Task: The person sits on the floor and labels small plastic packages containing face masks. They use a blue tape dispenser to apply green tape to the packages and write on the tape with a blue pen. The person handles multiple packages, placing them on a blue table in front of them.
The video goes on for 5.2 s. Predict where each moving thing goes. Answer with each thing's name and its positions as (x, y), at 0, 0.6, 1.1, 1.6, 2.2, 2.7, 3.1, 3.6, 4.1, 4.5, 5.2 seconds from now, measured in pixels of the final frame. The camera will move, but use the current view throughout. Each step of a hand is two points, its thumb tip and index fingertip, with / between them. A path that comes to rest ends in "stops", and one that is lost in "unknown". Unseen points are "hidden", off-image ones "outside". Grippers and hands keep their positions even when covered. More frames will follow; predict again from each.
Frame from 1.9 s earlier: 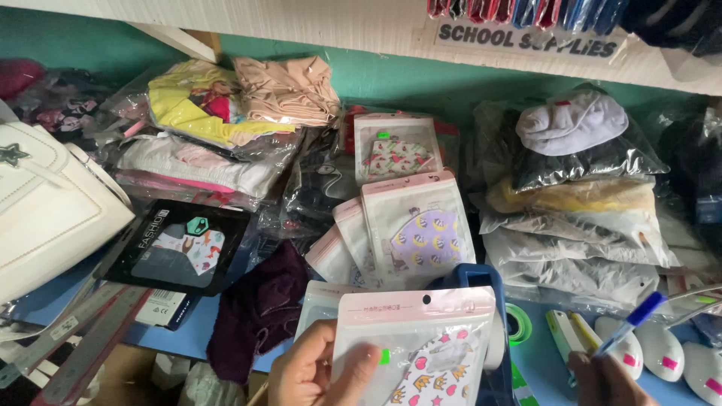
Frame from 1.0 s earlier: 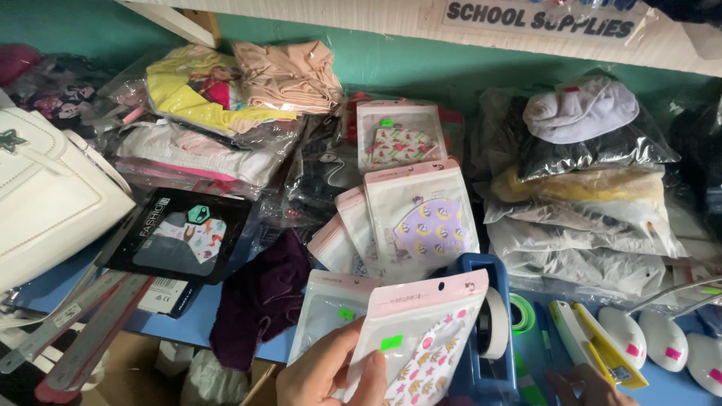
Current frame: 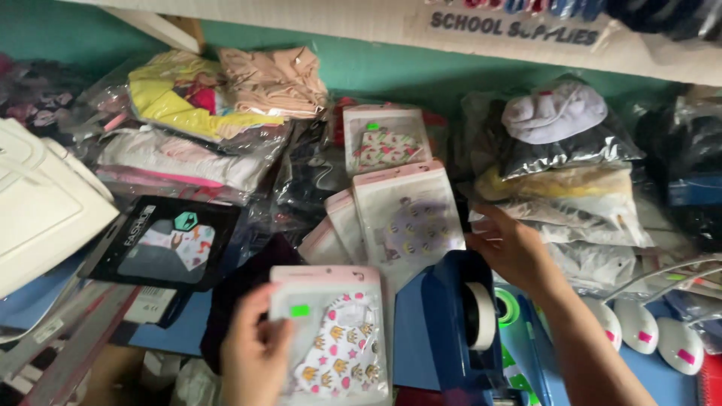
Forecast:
crown-print face mask package: (331, 336) (380, 334) (381, 343) stops
purple moon-print face mask package: (408, 220) (423, 214) (389, 259) stops
blue pen: (535, 350) (535, 350) (535, 350) (535, 350) (597, 365) outside (585, 390) (584, 368) (601, 379) (576, 330) (576, 330)
green label tape roll: (505, 308) (505, 308) (505, 308) (505, 308) (505, 308) (505, 308) (520, 311) (515, 304) (520, 302) (517, 301) (542, 308)
left hand: (287, 331)/(274, 291) (346, 307)/(340, 297) (362, 325)/(351, 298) (368, 325)/(359, 323) outside/(457, 375) outside outside outside outside/(528, 405) outside outside
right hand: (471, 243)/(478, 209) (465, 219)/(474, 214) (503, 236)/(506, 207) (549, 394)/outside (592, 405)/outside (525, 388)/(539, 378) (524, 351)/(535, 342) (515, 327)/(530, 323) (554, 341)/(547, 318) (549, 350)/(579, 357) outside/(567, 404)

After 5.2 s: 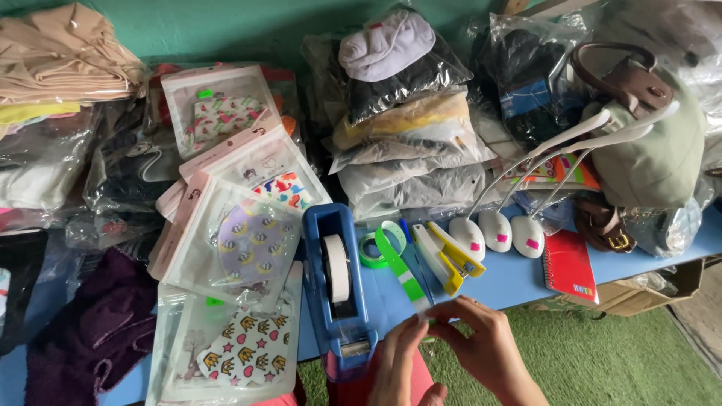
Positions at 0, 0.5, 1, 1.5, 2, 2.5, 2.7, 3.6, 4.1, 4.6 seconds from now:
purple moon-print face mask package: (231, 242) (231, 242) (231, 242) (231, 242) (231, 242) (231, 242) (231, 242) (224, 221) (240, 266) (247, 253)
green label tape roll: (379, 247) (387, 250) (386, 248) (387, 248) (384, 248) (340, 281) stops
small green label sticker: hidden hidden hidden hidden (440, 327) (402, 289) (386, 273) (333, 239) (229, 277) (242, 289)
left hand: (448, 382)/(428, 325) (432, 366)/(431, 318) (436, 368)/(433, 329) (432, 366)/(424, 320) (427, 367)/(419, 319) (265, 360)/(264, 347) (191, 299)/(152, 299) (198, 263)/(172, 253) (181, 295)/(178, 271) (244, 309)/(206, 273)
right hand: (433, 329)/(431, 317) (436, 338)/(437, 330) (441, 336)/(441, 333) (440, 332)/(436, 322) (441, 337)/(444, 339) (434, 304)/(435, 305) (402, 285)/(412, 263) (360, 258)/(352, 219) (270, 283)/(270, 250) (282, 289)/(283, 247)

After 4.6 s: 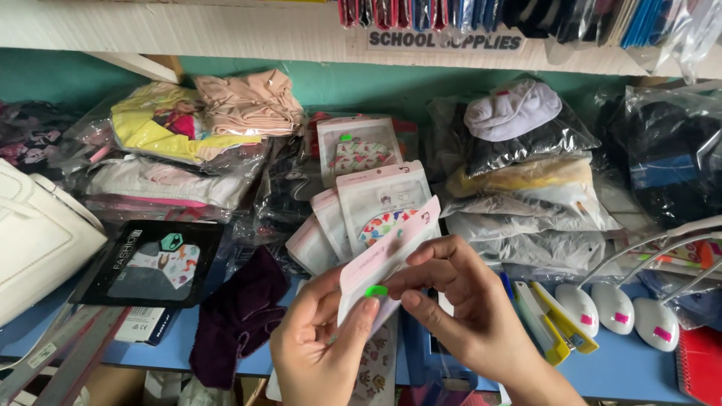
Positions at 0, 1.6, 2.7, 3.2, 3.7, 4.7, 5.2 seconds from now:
purple moon-print face mask package: (384, 265) hidden hidden (408, 313) (488, 305) (533, 317) (490, 320)
blue tape dispenser: (431, 359) (447, 320) (463, 320) stops
small green label sticker: (376, 292) hidden hidden (378, 294) (462, 296) (509, 331) (457, 312)
left hand: (373, 309)/(349, 275) outside unknown
right hand: (408, 300)/(414, 266) (472, 349)/(471, 359) outside/(544, 399) unknown

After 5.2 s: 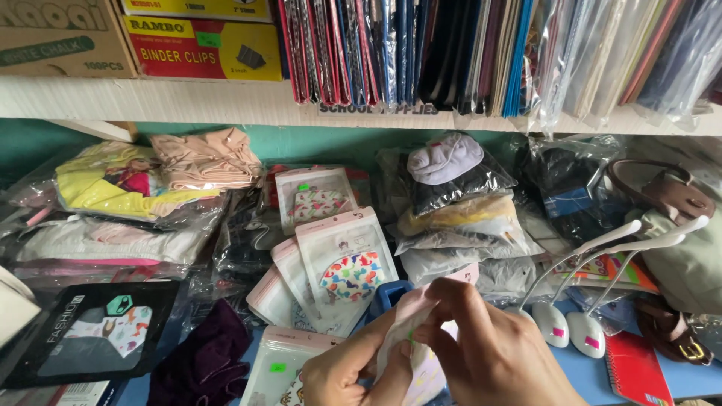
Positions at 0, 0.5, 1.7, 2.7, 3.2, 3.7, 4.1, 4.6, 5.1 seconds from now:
purple moon-print face mask package: (423, 344) (388, 338) (344, 343) (311, 369) stops
blue pen: (462, 330) (462, 330) (462, 330) (462, 330) (462, 330) (462, 330) outside (532, 393) (577, 398)
small green label sticker: (395, 340) (364, 331) hidden hidden (285, 349) stops
left hand: (404, 358)/(408, 307) (344, 358)/(338, 318) (317, 340)/(269, 286) (333, 282)/(292, 248) (385, 375)/(388, 361) outside outside outside outside
right hand: (437, 340)/(438, 291) (419, 316)/(431, 241) (398, 328)/(415, 253) (479, 376)/(474, 369) outside/(495, 401) (481, 389)/(495, 404) (487, 385)/(489, 379) (495, 364)/(474, 368) (550, 357)/(549, 344)

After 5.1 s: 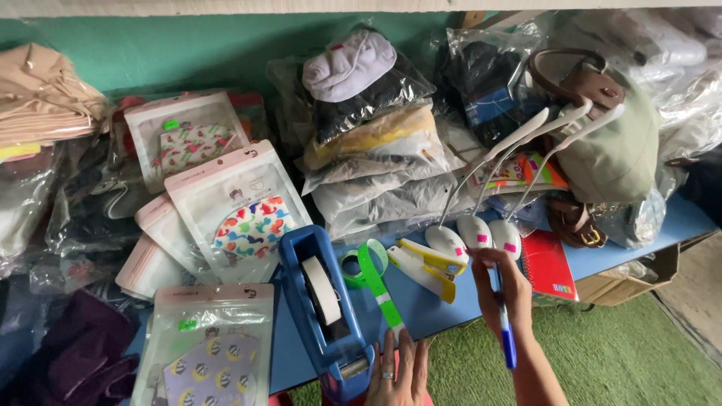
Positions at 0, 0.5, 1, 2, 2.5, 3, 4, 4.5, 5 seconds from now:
blue pen: (503, 316) (463, 340) (458, 300) (456, 305) (458, 308) (461, 311) (453, 301) stops
left hand: (419, 362)/(425, 339) (425, 368)/(427, 339) (430, 364)/(423, 336) stops
right hand: (476, 267)/(475, 256) (406, 305)/(410, 311) (408, 300)/(422, 316) (407, 303)/(421, 317) (408, 305)/(423, 319) (416, 307)/(423, 318) (403, 296)/(419, 310) stops

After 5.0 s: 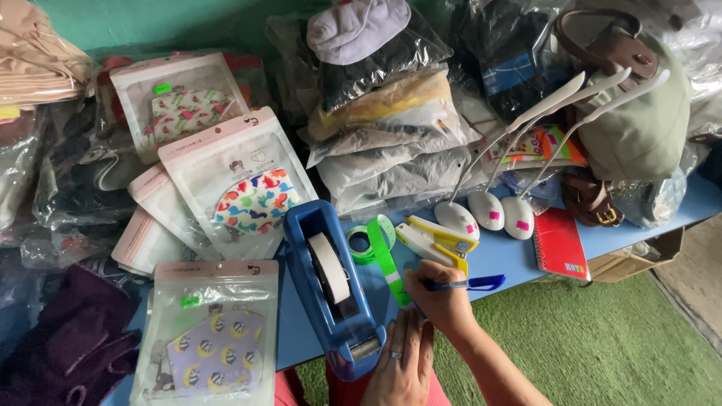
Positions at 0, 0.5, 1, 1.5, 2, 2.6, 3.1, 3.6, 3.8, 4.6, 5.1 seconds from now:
multicolor-print face mask package: (240, 186) (240, 186) (240, 186) (240, 186) (240, 186) (240, 186) (240, 186) (240, 186) (240, 186) (237, 154) (324, 231)
blue pen: (463, 284) (510, 291) (422, 270) (422, 270) (422, 270) (422, 270) (422, 270) (422, 270) (422, 270) hidden hidden
green label tape roll: (368, 241) (367, 242) (364, 244) (369, 249) (431, 234) (409, 234) (404, 228) (385, 222) (370, 246) (370, 246) hidden
small green label sticker: hidden hidden hidden hidden (427, 213) (419, 238) (414, 241) hidden hidden hidden (304, 225)
left hand: (433, 351)/(423, 321) (424, 361)/(429, 328) (422, 359)/(430, 332) (477, 370)/(466, 348) (420, 239)/(412, 186) (403, 236)/(391, 184) (392, 231)/(380, 179) (388, 229)/(379, 186) (320, 180)/(300, 158) (207, 173)/(204, 172) (277, 242)/(302, 248)
right hand: (410, 278)/(424, 292) (440, 275)/(432, 286) (418, 287)/(430, 257) (407, 263)/(407, 262) (434, 225)/(432, 230) (425, 246)/(425, 232) (420, 249)/(422, 247) (422, 248)/(425, 248) (427, 250)/(432, 251) (387, 238)/(394, 236) (324, 240)/(353, 180)

